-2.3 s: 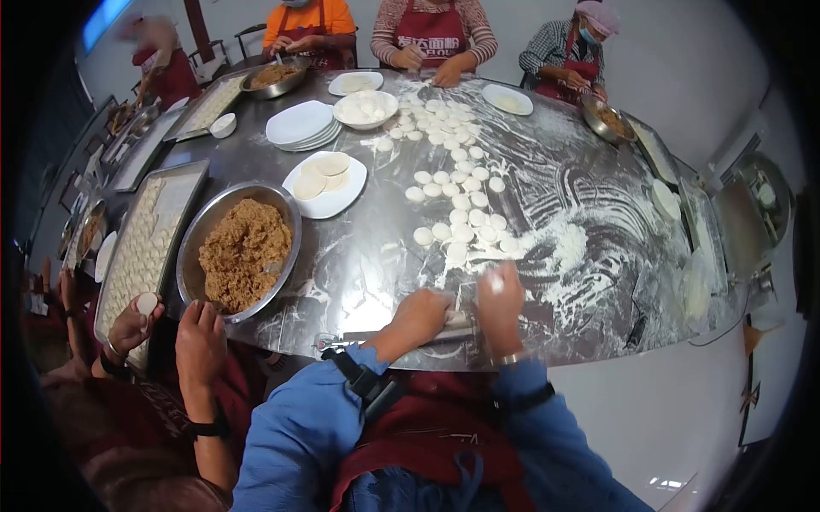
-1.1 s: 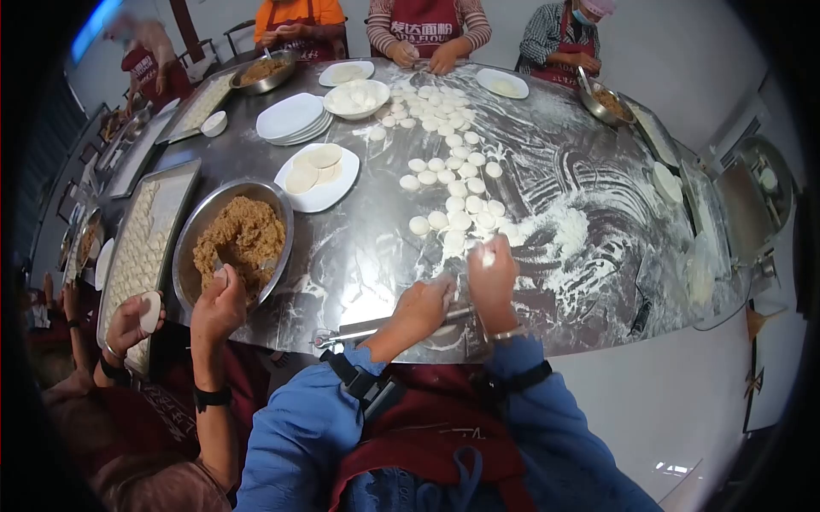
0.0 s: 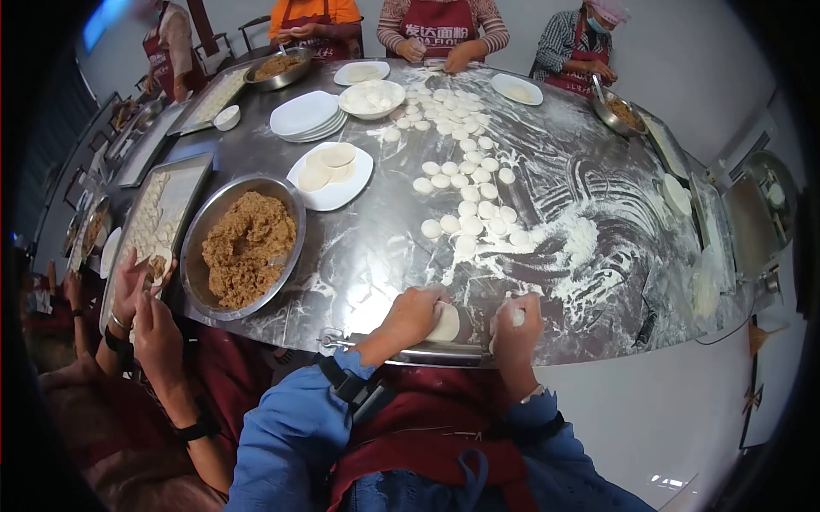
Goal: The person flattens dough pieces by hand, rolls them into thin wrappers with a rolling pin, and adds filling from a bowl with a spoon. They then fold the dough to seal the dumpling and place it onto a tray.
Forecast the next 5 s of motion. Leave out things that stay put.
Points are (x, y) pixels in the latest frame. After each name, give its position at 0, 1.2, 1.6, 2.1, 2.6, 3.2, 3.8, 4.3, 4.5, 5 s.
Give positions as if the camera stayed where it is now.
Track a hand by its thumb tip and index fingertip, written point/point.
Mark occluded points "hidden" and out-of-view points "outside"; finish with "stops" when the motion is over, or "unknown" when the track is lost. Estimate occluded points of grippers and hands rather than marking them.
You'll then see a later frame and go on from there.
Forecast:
steel rolling pin with handle: (416, 352) (415, 351) (421, 352) (423, 355) (412, 344) (411, 326) (415, 354) (414, 336) (415, 336) (415, 354)
white dough piece: (442, 321) (337, 155) stops
white dough piece: (430, 228) (430, 228) (438, 271) (446, 326) (453, 327) (455, 328) (455, 327) (462, 321) (461, 319) (446, 327)
left hand: (440, 305)/(442, 301) (393, 230)/(389, 215) (424, 272)/(426, 260) (448, 316)/(448, 312) (447, 321)/(445, 318) (459, 299)/(458, 294) (448, 313)/(448, 308) (454, 314)/(457, 311) (459, 304)/(460, 300) (448, 310)/(451, 304)
right hand: (505, 300)/(509, 308) (503, 301)/(507, 306) (507, 303)/(509, 310) (506, 302)/(513, 310) (502, 295)/(507, 299) (489, 249)/(496, 255) (504, 303)/(507, 309) (495, 273)/(504, 278) (499, 275)/(505, 282) (503, 298)/(508, 305)

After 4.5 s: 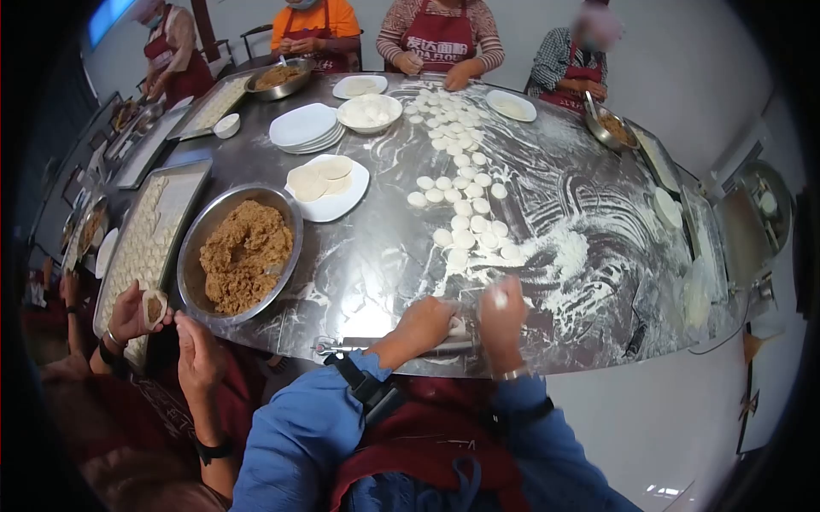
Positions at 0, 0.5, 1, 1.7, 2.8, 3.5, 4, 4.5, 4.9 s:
steel rolling pin with handle: (407, 346) (407, 363) (408, 363) (403, 342) (415, 358) (406, 337) (405, 335) (408, 350) (409, 343)
white dough piece: (452, 329) (439, 337) (440, 334) (441, 349) (321, 190) stops
white dough piece: (457, 257) (457, 257) (457, 257) (457, 257) (461, 254) (450, 324) (450, 326) stops
left hand: (450, 315)/(451, 311) (440, 321)/(443, 315) (435, 317)/(436, 314) (447, 319)/(450, 314) (456, 268)/(470, 250) (447, 317)/(446, 316) (451, 308)/(446, 307) (444, 317)/(442, 313) (448, 315)/(449, 312)
right hand: (490, 287)/(496, 293) (493, 309)/(499, 316) (494, 317)/(500, 323) (484, 279)/(493, 281) (491, 310)/(499, 313) (482, 271)/(489, 275) (481, 269)/(488, 271) (488, 297)/(496, 300) (490, 289)/(495, 296)

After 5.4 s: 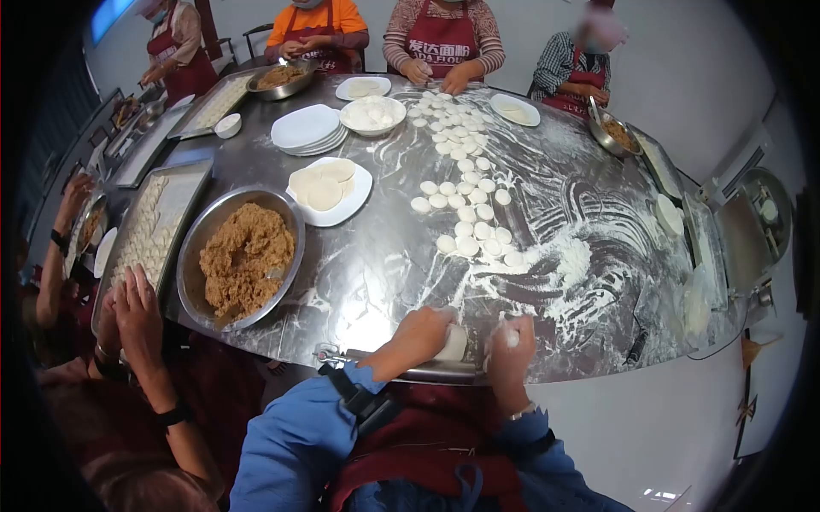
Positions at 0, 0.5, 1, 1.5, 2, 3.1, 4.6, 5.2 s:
steel rolling pin with handle: (413, 369) (411, 367) (411, 354) (408, 348) (407, 353) (417, 369) (411, 357) (411, 342)
white dough piece: (451, 342) (450, 346) (457, 341) (449, 357) (445, 361) (319, 197) stops
white dough piece: (446, 243) (446, 243) (446, 243) (446, 243) (446, 243) (432, 314) (456, 343) (452, 345)
left hand: (446, 326)/(449, 322) (443, 332)/(446, 329) (447, 328)/(449, 325) (452, 329)/(457, 325) (451, 338)/(453, 333) (430, 309)/(424, 298) (445, 332)/(446, 330) (453, 318)/(453, 316)
right hand: (496, 322)/(504, 324) (497, 322)/(504, 326) (491, 297)/(499, 300) (490, 285)/(498, 289) (493, 290)/(500, 295) (491, 326)/(498, 327) (495, 303)/(500, 309) (484, 273)/(493, 276)

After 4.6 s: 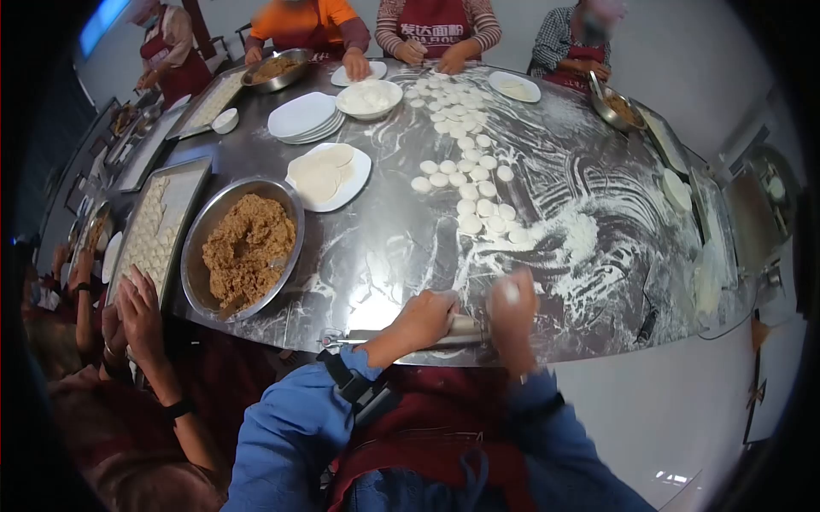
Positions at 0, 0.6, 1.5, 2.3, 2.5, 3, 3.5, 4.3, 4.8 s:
steel rolling pin with handle: (415, 339) (414, 323) (417, 338) (414, 333) (416, 348) (412, 350) (432, 351) (414, 334) (418, 350)
white dough piece: (461, 324) (457, 326) (461, 319) (465, 313) (454, 322) (388, 233) (320, 179) stops
white dough piece: (469, 224) (469, 224) (469, 224) (469, 224) (469, 224) (469, 224) (473, 227) (457, 317) (452, 326)
left hand: (449, 312)/(451, 311) (457, 298)/(457, 295) (454, 304)/(458, 301) (455, 301)/(459, 295) (448, 309)/(452, 305) (362, 224)/(358, 213) (471, 252)/(477, 235) (453, 305)/(449, 302) (452, 308)/(449, 306)
right hand: (500, 281)/(505, 287) (486, 250)/(495, 253) (498, 280)/(505, 288) (492, 266)/(501, 269) (499, 300)/(506, 305) (507, 306)/(511, 313) (502, 303)/(510, 304) (491, 272)/(499, 275) (501, 294)/(507, 303)

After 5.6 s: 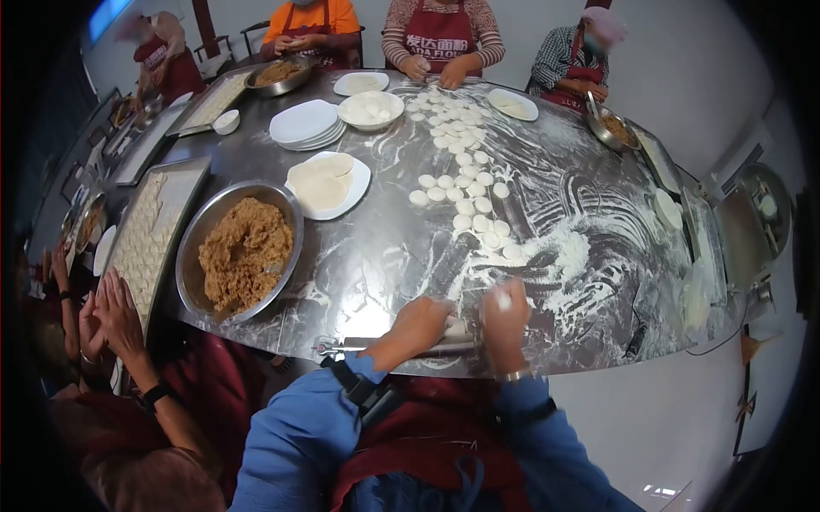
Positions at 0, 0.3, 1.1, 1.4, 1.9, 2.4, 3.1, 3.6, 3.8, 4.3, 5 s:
steel rolling pin with handle: (410, 346) (408, 335) (409, 335) (407, 356) (407, 343) (402, 340) (424, 362) (424, 360) (415, 360) (408, 343) (412, 363)
white dough piece: (455, 329) (450, 334) (450, 338) (448, 337) (453, 330) (448, 355) (321, 183) stops
white dough piece: (491, 239) (491, 239) (491, 239) (491, 239) (491, 239) (491, 239) (491, 239) (442, 270) (411, 278) (442, 329) (450, 335)
left hand: (446, 317)/(447, 314) (453, 310)/(455, 307) (451, 312)/(454, 308) (440, 320)/(442, 316) (447, 322)/(448, 318) (454, 328)/(460, 319) (469, 261)/(478, 237) (439, 284)/(446, 273) (415, 295)/(417, 284) (440, 320)/(439, 319) (444, 317)/(443, 316)
right hand: (490, 289)/(497, 295) (484, 264)/(491, 268) (482, 263)/(490, 265) (494, 305)/(502, 310) (491, 284)/(498, 288) (495, 272)/(496, 278) (494, 313)/(502, 313) (494, 316)/(502, 316) (494, 315)/(500, 316) (487, 279)/(494, 283) (494, 311)/(500, 317)

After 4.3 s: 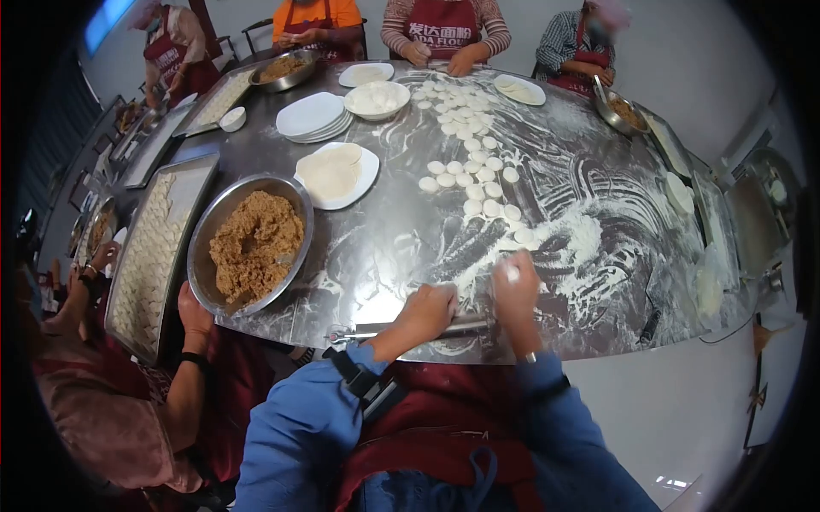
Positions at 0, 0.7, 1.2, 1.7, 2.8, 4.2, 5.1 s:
steel rolling pin with handle: (420, 329) (424, 350) (421, 328) (419, 321) (423, 348) (418, 329) (456, 346)
white dough piece: (455, 315) (462, 321) (470, 317) (464, 323) (462, 320) (454, 342) (362, 167)
left hand: (452, 306)/(451, 305) (456, 303)/(455, 302) (460, 308)/(462, 307) (461, 298)/(464, 294) (453, 308)/(458, 303) (470, 310)/(469, 306) (518, 255)/(531, 235)
right hand: (498, 263)/(505, 267) (506, 296)/(513, 301) (500, 265)/(507, 268) (491, 245)/(500, 248) (508, 294)/(516, 297) (504, 269)/(510, 274) (504, 298)/(513, 298)

